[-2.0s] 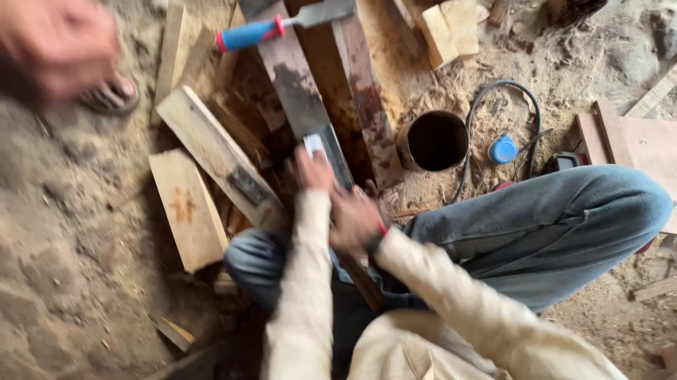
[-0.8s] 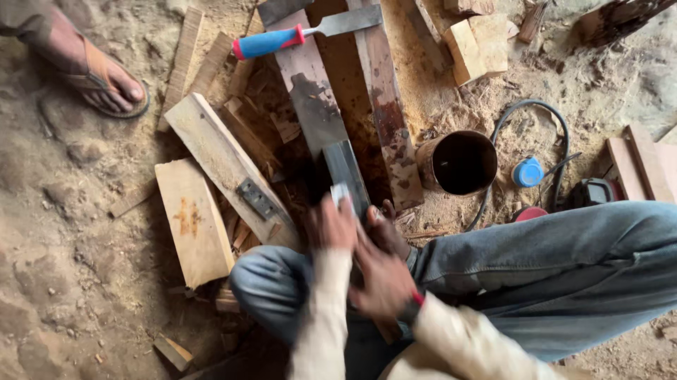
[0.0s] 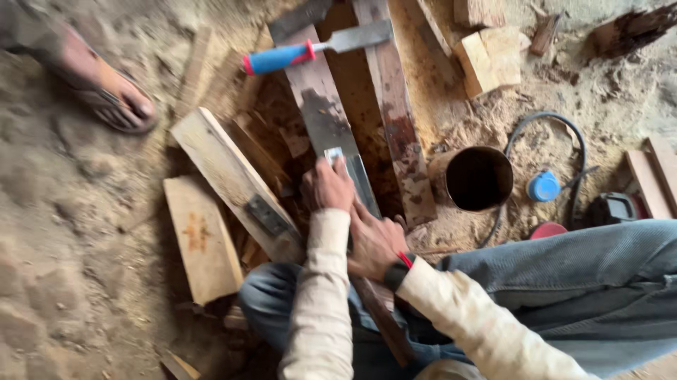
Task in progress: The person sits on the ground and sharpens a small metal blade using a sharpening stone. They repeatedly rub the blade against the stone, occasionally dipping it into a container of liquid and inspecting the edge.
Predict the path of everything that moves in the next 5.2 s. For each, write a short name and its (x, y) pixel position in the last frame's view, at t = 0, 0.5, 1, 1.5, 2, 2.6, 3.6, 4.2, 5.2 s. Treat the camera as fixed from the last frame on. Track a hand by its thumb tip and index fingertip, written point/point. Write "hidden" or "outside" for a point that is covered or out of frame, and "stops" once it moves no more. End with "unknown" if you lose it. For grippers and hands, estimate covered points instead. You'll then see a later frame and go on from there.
slotted metal planer blade: (336, 161) (355, 165) (332, 173) (341, 199) (344, 218) (343, 213) (332, 172) (336, 177) (336, 196)
left hand: (344, 176)/(338, 185) (359, 179)/(351, 187) (345, 185)/(339, 194) (348, 198)/(340, 207) (351, 203)/(344, 213) (351, 205)/(343, 214) (341, 186)/(331, 190) (356, 187)/(342, 192) (344, 196)/(337, 201)
right hand: (343, 266)/(346, 213) (341, 271)/(351, 230) (329, 278)/(343, 218) (329, 288)/(337, 228) (336, 296)/(344, 238) (336, 296)/(343, 240) (327, 279)/(338, 224) (344, 278)/(362, 219) (348, 277)/(349, 221)

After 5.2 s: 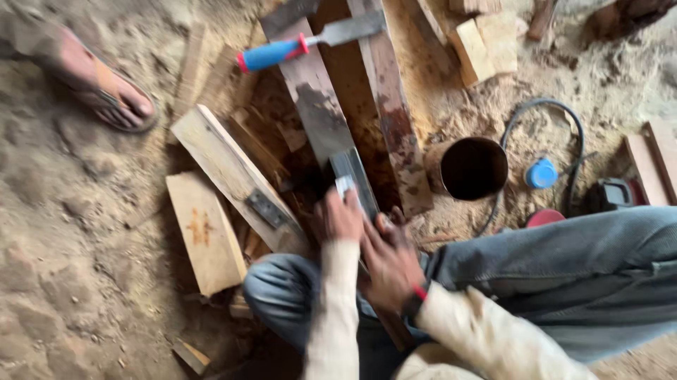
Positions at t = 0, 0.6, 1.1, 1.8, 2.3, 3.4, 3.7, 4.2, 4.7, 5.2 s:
slotted metal planer blade: (346, 189) (358, 217) (349, 194) (320, 142) (325, 225) (345, 312) (343, 297) (343, 299) (351, 305) (353, 305)
left hand: (354, 189)/(347, 193) (359, 196)/(352, 200) (357, 191)/(350, 199) (326, 128)/(322, 139) (315, 211)/(324, 213) (336, 301)/(331, 312) (332, 297)/(329, 305) (328, 300)/(336, 301) (333, 312)/(345, 313) (355, 315)/(344, 316)
right hand: (357, 270)/(357, 215) (357, 286)/(359, 234) (351, 271)/(352, 219) (341, 213)/(345, 160) (342, 243)/(344, 222) (356, 270)/(345, 242) (363, 309)/(360, 294) (373, 309)/(362, 297) (366, 314)/(362, 300) (371, 316)/(366, 303)

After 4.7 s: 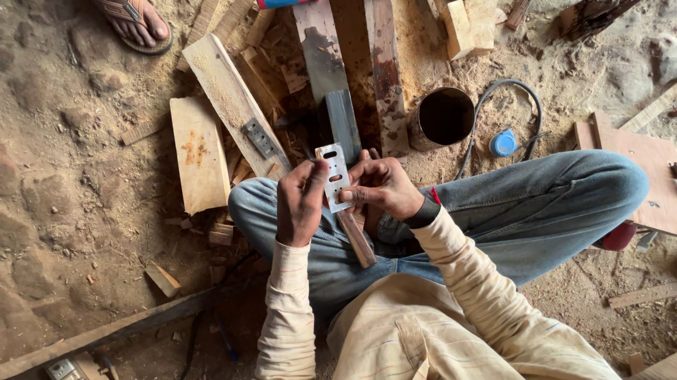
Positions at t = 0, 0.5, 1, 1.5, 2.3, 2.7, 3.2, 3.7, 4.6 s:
slotted metal planer blade: (335, 177) (337, 178) (343, 183) (343, 186) (354, 190) (341, 201) (344, 205) (352, 203) (371, 165)
left hand: (323, 161)/(329, 183) (341, 171)/(328, 189) (350, 176)/(339, 186) (350, 179)/(343, 188) (356, 186)/(352, 187) (334, 190)/(350, 198) (342, 182)/(355, 204) (349, 169)/(368, 187) (357, 173)/(369, 165)
right hand: (347, 193)/(344, 186) (351, 194)/(346, 188) (358, 160)/(353, 152) (361, 156)/(356, 145) (352, 149)/(348, 144) (364, 132)/(370, 118) (342, 131)/(363, 98) (340, 168)/(349, 88) (372, 217)/(352, 127)

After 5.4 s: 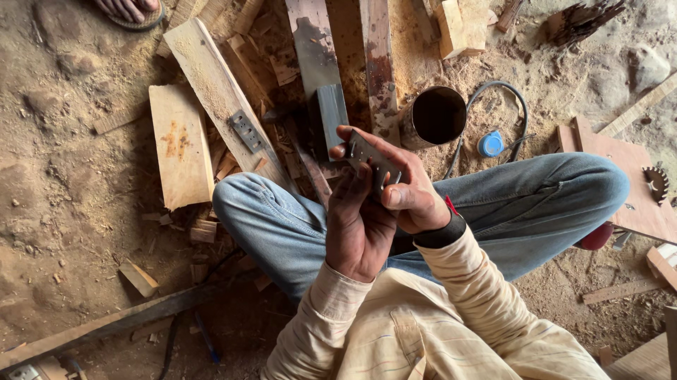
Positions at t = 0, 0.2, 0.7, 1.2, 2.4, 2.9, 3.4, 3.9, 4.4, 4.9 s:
slotted metal planer blade: (373, 161) (376, 162) (337, 158) (305, 167) (322, 109) (321, 120) (327, 124) (323, 109) (323, 93) (326, 67)
grey sharpening stone: (334, 120) (334, 120) (334, 120) (330, 118) (337, 100) stops
left hand: (359, 175)/(362, 163) (360, 174)/(365, 161) (334, 167)/(335, 159) (307, 167)/(309, 169) (326, 108)/(317, 117) (325, 113)/(317, 123) (323, 114)/(316, 123) (325, 110)/(317, 121) (322, 124)/(312, 126) (327, 80)/(318, 90)
right hand: (393, 197)/(346, 132) (398, 194)/(348, 129) (363, 147)/(362, 102) (322, 139)/(343, 93) (327, 170)/(325, 138) (328, 175)/(326, 143) (320, 148)/(324, 119) (319, 150)/(326, 117) (318, 150)/(324, 120) (317, 139)/(326, 112)

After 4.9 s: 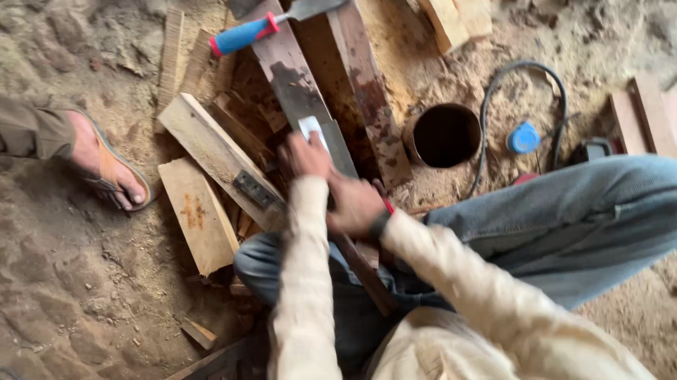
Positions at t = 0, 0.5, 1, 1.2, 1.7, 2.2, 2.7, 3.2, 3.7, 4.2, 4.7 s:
slotted metal planer blade: (312, 132) (309, 118) (307, 115) (336, 188) (333, 178) (327, 158) (321, 129) (309, 110) (303, 106) (334, 121) (341, 155)
left hand: (318, 140)/(313, 148) (317, 134)/(309, 141) (318, 133)/(309, 139) (333, 168)/(328, 168) (333, 160)/(327, 166) (331, 153)/(324, 159) (326, 141)/(323, 147) (321, 136)/(313, 144) (320, 138)/(311, 143) (337, 135)/(329, 144) (343, 155)/(337, 160)
right hand: (318, 227)/(322, 185) (318, 218)/(323, 173) (321, 212)/(324, 167) (335, 248)/(337, 187) (328, 244)/(336, 184) (331, 233)/(336, 189) (324, 217)/(330, 167) (322, 212)/(330, 176) (318, 211)/(325, 176) (332, 218)/(339, 175) (341, 239)/(347, 193)

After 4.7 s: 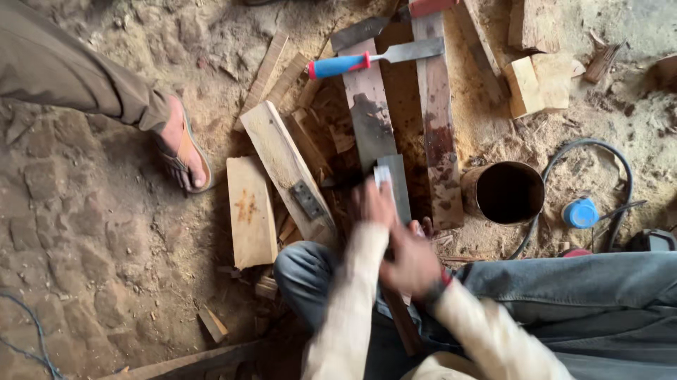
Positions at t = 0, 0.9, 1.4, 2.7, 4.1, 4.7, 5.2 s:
slotted metal planer blade: (384, 182) (368, 158) (371, 175) (357, 130) (366, 201) (368, 190) hidden
left hand: (385, 183)/(378, 187) (377, 167)/(370, 172) (375, 180)/(368, 184) (362, 136)/(355, 144) (364, 204)/(361, 205) (357, 225)/(365, 205) (360, 219)/(367, 198)
right hand: (370, 257)/(383, 217) (360, 241)/(373, 198) (360, 256)/(376, 208) (352, 216)/(364, 175) (375, 188)/(381, 177) (382, 219)/(370, 191) (379, 211)/(364, 178)

